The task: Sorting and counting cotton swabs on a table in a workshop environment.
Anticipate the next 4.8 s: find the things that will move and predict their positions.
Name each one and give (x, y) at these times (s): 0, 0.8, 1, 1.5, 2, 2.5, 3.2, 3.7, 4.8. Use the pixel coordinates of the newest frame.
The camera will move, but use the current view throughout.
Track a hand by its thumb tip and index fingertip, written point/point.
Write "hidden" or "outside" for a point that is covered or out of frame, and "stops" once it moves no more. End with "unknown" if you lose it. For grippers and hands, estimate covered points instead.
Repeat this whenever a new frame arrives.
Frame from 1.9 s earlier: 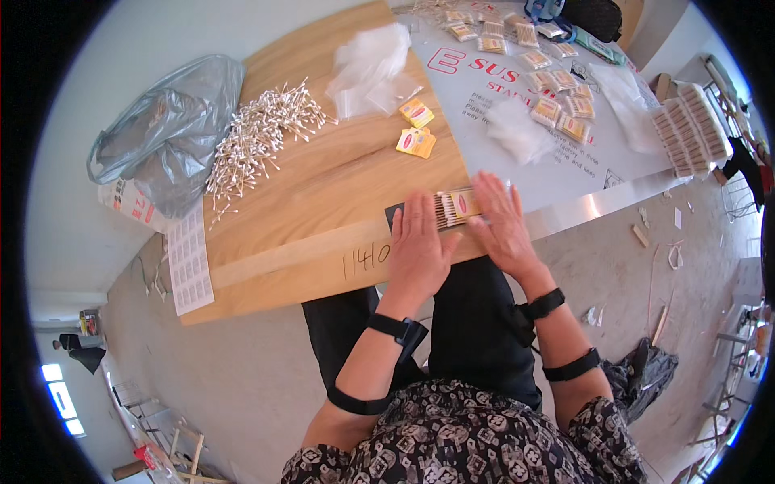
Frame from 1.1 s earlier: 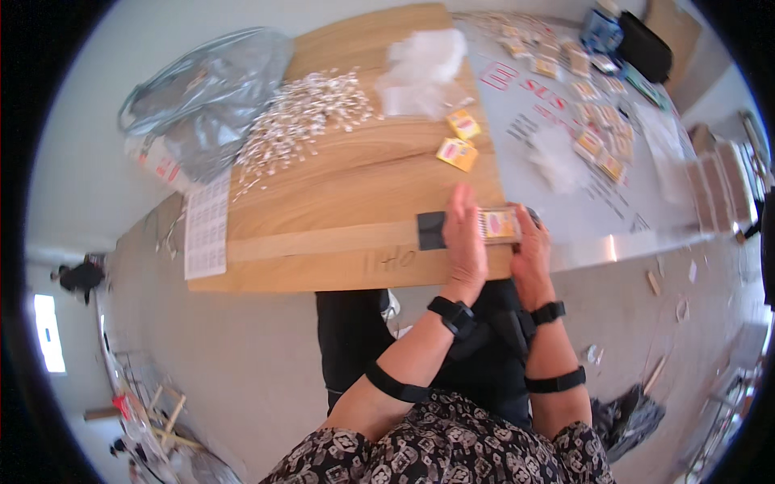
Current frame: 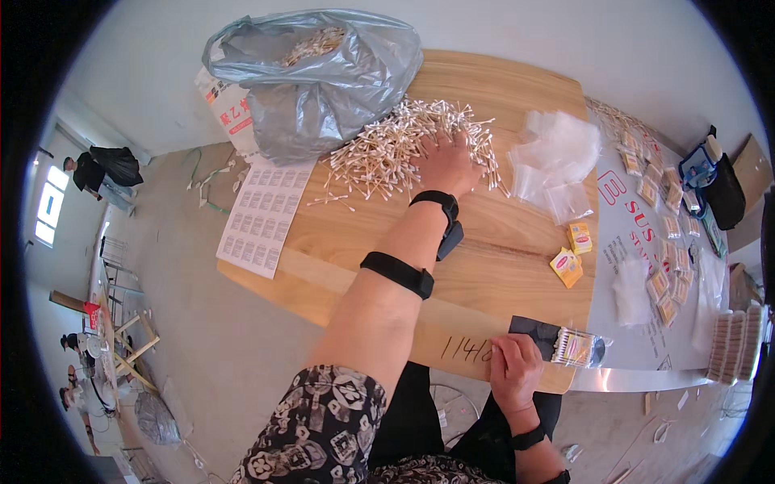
handful of cotton swabs: hidden (479, 188) (481, 196) (588, 260) (642, 325) (473, 201) (449, 194) (453, 192) (439, 197)
left hand: (478, 164)/(457, 136) (431, 211)/(434, 168) (455, 230)/(465, 185) (586, 265)/(601, 242) (630, 286)/(642, 269) (474, 221)/(479, 171) (448, 219)/(443, 167) (434, 210)/(438, 173) (437, 231)/(428, 166)
right hand: (498, 348)/(499, 344) (478, 197)/(525, 169) (485, 207)/(531, 177) (602, 266)/(603, 254) (647, 350)/(655, 333) (480, 219)/(486, 184) (465, 210)/(469, 180) (501, 202)/(503, 194) (485, 213)/(488, 211)

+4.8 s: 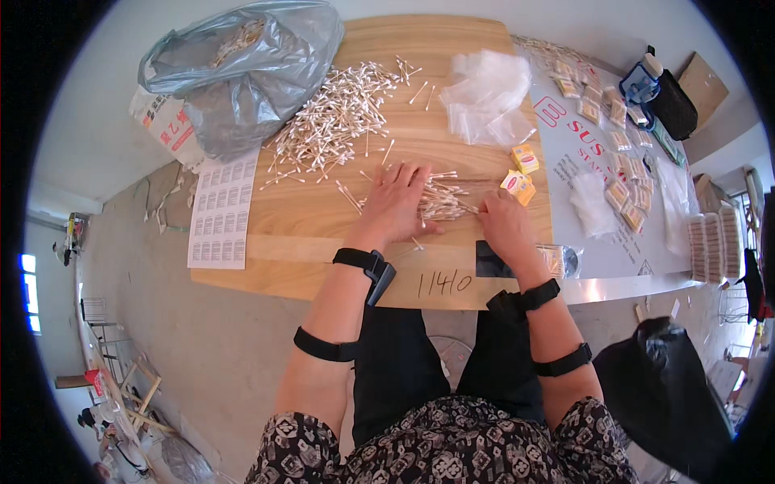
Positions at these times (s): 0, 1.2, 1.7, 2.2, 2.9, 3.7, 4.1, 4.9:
handful of cotton swabs: (438, 197) (433, 194) (436, 195) (464, 204) (461, 181) (453, 180) stops
single cotton swab: hidden hidden hidden hidden (446, 280) (461, 256) (457, 260) (462, 263)
small bunch of cotton swabs: hidden hidden hidden hidden hidden hidden (442, 181) (446, 237)
left hand: (436, 231)/(427, 166) (377, 200)/(391, 180) (377, 174)/(371, 174) (454, 181)/(451, 170) (454, 209)/(447, 167) (443, 232)/(442, 218) (440, 189)/(432, 184) (412, 249)/(417, 240)
right hand: (484, 213)/(487, 211) (442, 231)/(442, 188) (446, 229)/(443, 191) (481, 238)/(495, 200) (465, 283)/(469, 270) (477, 259)/(481, 255) (474, 264)/(480, 261) (483, 266)/(486, 260)

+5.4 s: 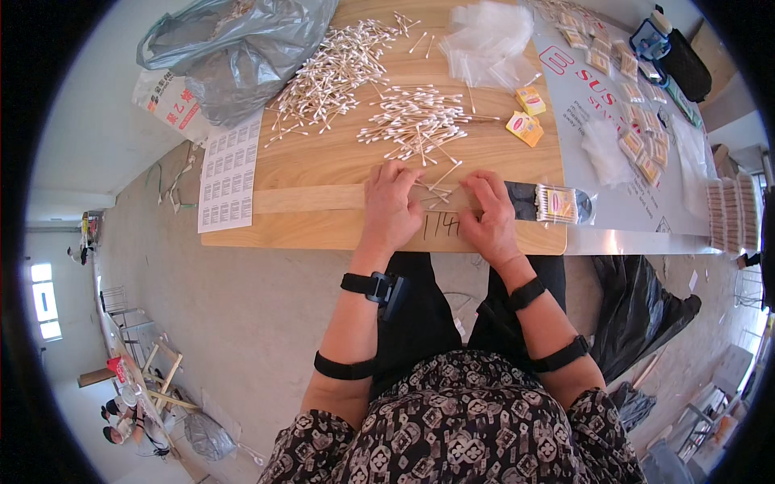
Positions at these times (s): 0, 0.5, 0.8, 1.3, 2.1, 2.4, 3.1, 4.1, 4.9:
left hand: (410, 197)/(420, 182) (409, 196)/(412, 187) (409, 194)/(410, 189) (392, 203)/(393, 188) (423, 220)/(425, 199) (417, 212)/(406, 185) (407, 207)/(406, 184) (419, 185)/(421, 180) (405, 158)/(401, 155)
right hand: (467, 207)/(466, 195) (462, 213)/(467, 204) (463, 215)/(468, 203) (466, 215)/(471, 197) (467, 216)/(471, 192) (481, 214)/(486, 185) (465, 219)/(466, 196) (474, 209)/(476, 193) (441, 165)/(450, 159)

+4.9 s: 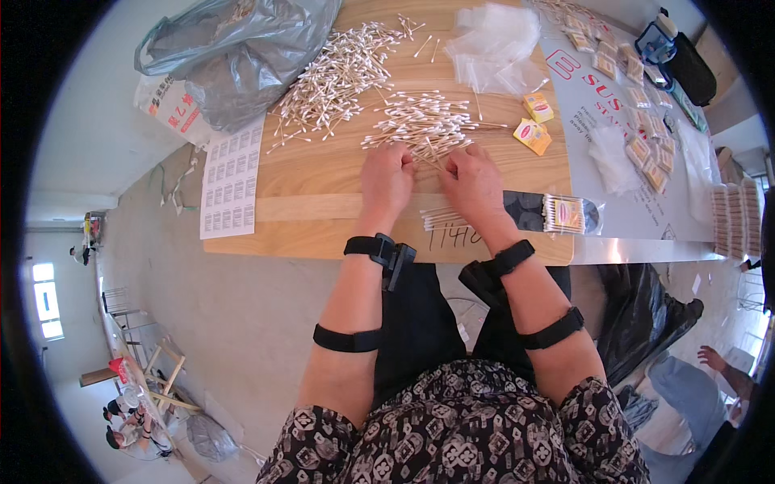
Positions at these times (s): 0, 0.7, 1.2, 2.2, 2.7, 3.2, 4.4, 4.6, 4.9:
left hand: (411, 165)/(406, 162) (433, 193)/(426, 185) (436, 200)/(434, 193) (230, 210)/(206, 219) (365, 218)/(347, 209) unknown
right hand: (447, 172)/(456, 167) (467, 180)/(470, 178) (468, 179)/(470, 176) (511, 244)/(515, 242) (479, 261)/(486, 265) (415, 301)/(398, 288) (681, 328)/(700, 310) (690, 342)/(705, 333) (679, 337)/(694, 326)

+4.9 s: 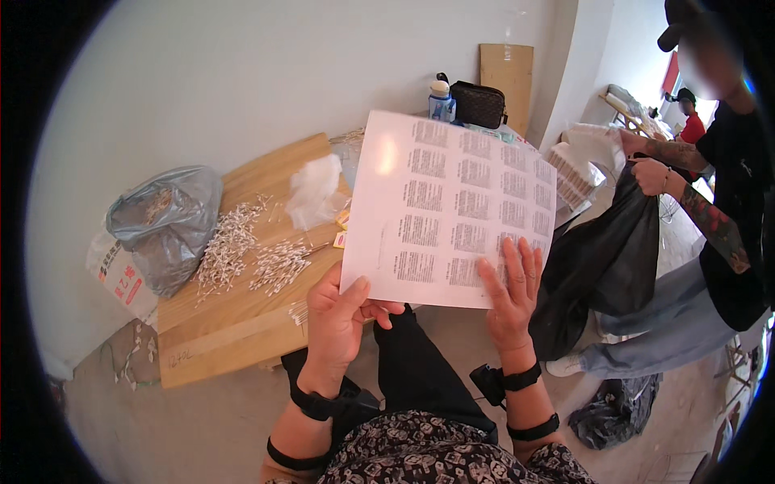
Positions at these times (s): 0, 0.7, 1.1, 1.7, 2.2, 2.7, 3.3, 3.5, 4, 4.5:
white printed label sheet: (451, 211) (410, 239) (471, 206) (497, 198) (359, 228) (360, 255) (343, 234) (318, 246) (273, 257) (272, 256)
left hand: (352, 274)/(376, 261) (322, 267)/(330, 257) (340, 312)/(347, 312) (325, 344)/(332, 348) (351, 333)/(350, 321) (321, 337)/(321, 335) (308, 325)/(316, 324) (290, 335)/(300, 336) (296, 347)/(314, 355) (295, 345)/(311, 346)
right hand: (490, 281)/(481, 261) (492, 284)/(483, 268) (497, 266)/(494, 254) (502, 264)/(497, 253) (384, 303)/(374, 295) (438, 289)/(428, 275) (419, 294)/(413, 287) (400, 299)/(394, 290) (363, 303)/(356, 296) (364, 305)/(357, 299)

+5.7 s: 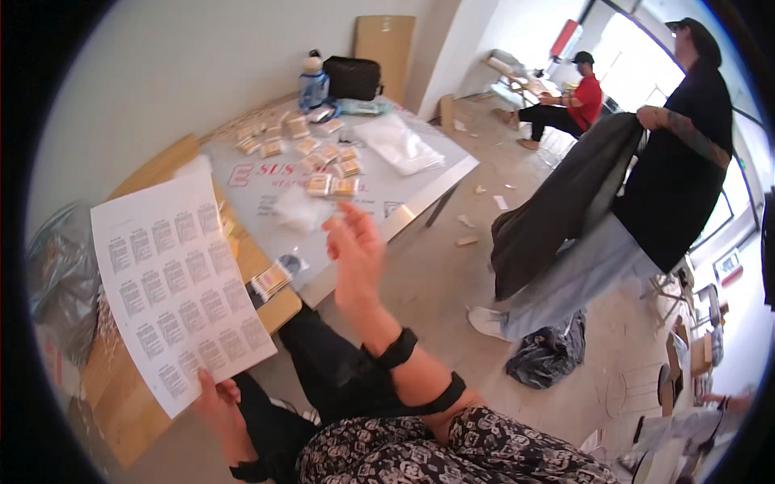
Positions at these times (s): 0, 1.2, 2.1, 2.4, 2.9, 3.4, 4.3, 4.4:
white printed label sheet: (176, 286) (569, 241) (622, 312) (644, 344) (625, 378) (652, 370) (649, 296) (645, 293)
left hand: (198, 369)/(207, 362) (320, 329)/(323, 327) (340, 329)/(332, 333) (339, 327)/(330, 333) (334, 326)/(326, 330) (335, 328)/(325, 331) (329, 336)/(321, 337) (329, 337)/(321, 338)
right hand: (329, 221)/(337, 203) (535, 247)/(529, 236) (606, 365)/(605, 364) (619, 373)/(618, 368) (598, 384)/(600, 380) (611, 374)/(616, 369) (608, 318)/(604, 323) (605, 316)/(601, 321)

